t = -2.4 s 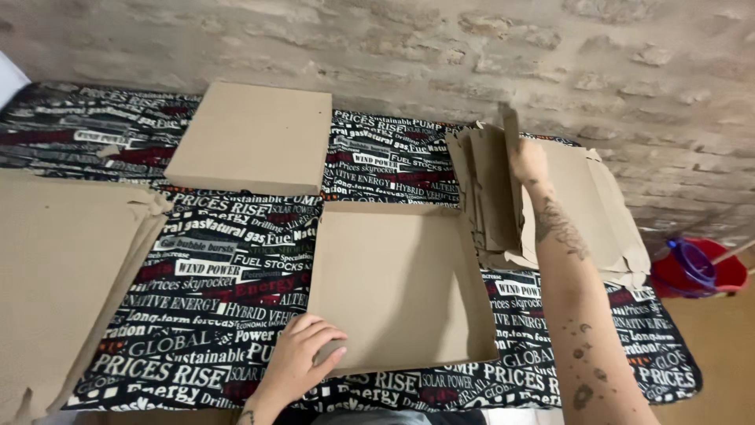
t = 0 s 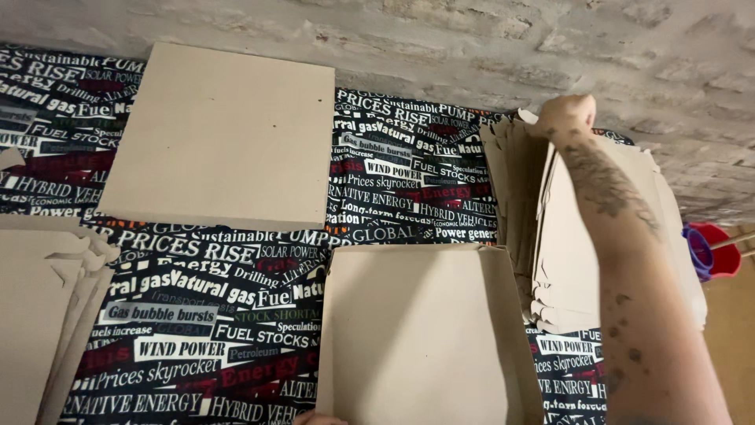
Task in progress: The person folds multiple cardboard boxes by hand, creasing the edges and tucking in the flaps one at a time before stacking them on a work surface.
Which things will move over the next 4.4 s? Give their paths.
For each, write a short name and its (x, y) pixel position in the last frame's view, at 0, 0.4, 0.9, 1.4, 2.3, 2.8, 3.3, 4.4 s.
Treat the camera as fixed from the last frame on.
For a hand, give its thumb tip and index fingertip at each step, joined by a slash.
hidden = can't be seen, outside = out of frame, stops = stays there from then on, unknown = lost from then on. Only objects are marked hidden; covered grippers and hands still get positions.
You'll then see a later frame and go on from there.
stack of flat cardboard blanks: (584, 230) (599, 226) (588, 219) (622, 259) stops
partly folded cardboard tray: hidden hidden hidden (438, 376) (447, 399) (461, 424) outside outside
right hand: (551, 124)/(557, 128) (531, 126)/(540, 132) (486, 116)/(500, 118) (498, 214)/(518, 177) outside outside outside outside

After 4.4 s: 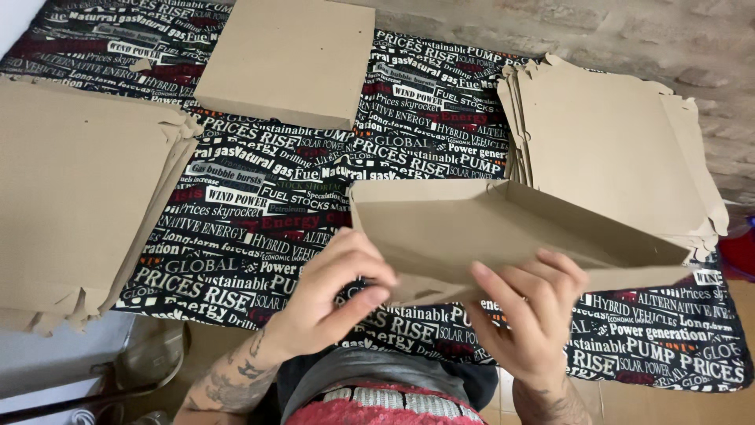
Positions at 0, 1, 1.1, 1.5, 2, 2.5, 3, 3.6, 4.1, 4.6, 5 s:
partly folded cardboard tray: (495, 236) (534, 213) (528, 209) (496, 209) (490, 209) (529, 227) (506, 215) (461, 223) (460, 225) (456, 229) (499, 272)
left hand: (388, 296)/(401, 289) (365, 267)/(364, 245) (389, 268)/(388, 240) (399, 281)/(396, 250) (399, 277)/(393, 273) (408, 313)/(403, 289) (357, 302)/(356, 287) (382, 298)/(377, 274) (378, 301)/(378, 297) (371, 312)/(375, 305) (348, 275)/(383, 268)
right hand: (474, 285)/(479, 274) (567, 255)/(702, 283) (516, 255)/(585, 264) (458, 269)/(461, 247) (450, 276)/(449, 260) (544, 278)/(531, 291) (636, 251)/(641, 253) (441, 286)/(428, 257) (461, 291)/(465, 282) (451, 299)/(448, 276) (559, 323)/(547, 323)

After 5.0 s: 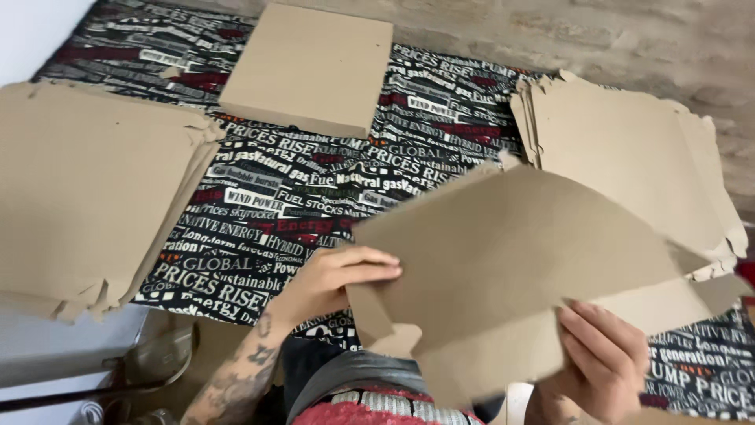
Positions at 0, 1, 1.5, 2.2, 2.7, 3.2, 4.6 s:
partly folded cardboard tray: (513, 277) outside (107, 194) stops
cardboard box lid: (311, 67) (311, 67) (311, 67) (320, 64) (325, 70) (341, 75) (470, 196)
cardboard box base: hidden hidden hidden (314, 120) (320, 128) (334, 133) (462, 296)
left hand: (362, 278)/(397, 271) outside (169, 177)/(122, 143) (256, 90)/(224, 96) (261, 86)/(223, 97) (256, 85)/(257, 99) (375, 250)/(371, 218)

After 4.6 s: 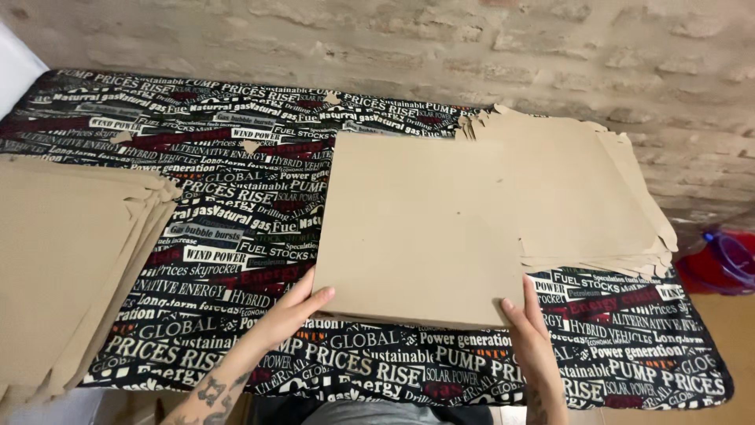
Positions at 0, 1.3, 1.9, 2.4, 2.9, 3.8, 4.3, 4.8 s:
cardboard box lid: (422, 227) (429, 236) (442, 240) (440, 241) (442, 251) (406, 222) (436, 204) (440, 201)
cardboard box base: (415, 322) (319, 250) stops
left hand: (333, 289)/(328, 258) (381, 309)/(369, 293) (374, 318)/(363, 301) (377, 342)/(373, 348) (379, 319)/(383, 300) (326, 267)/(327, 243) (392, 289)/(391, 266) (390, 279)/(396, 272)
right hand: (503, 302)/(517, 270) (415, 300)/(418, 286) (409, 310)/(411, 299) (436, 301)/(441, 297) (428, 302)/(427, 301) (522, 310)/(510, 313) (424, 274)/(419, 252) (425, 276)/(412, 246)

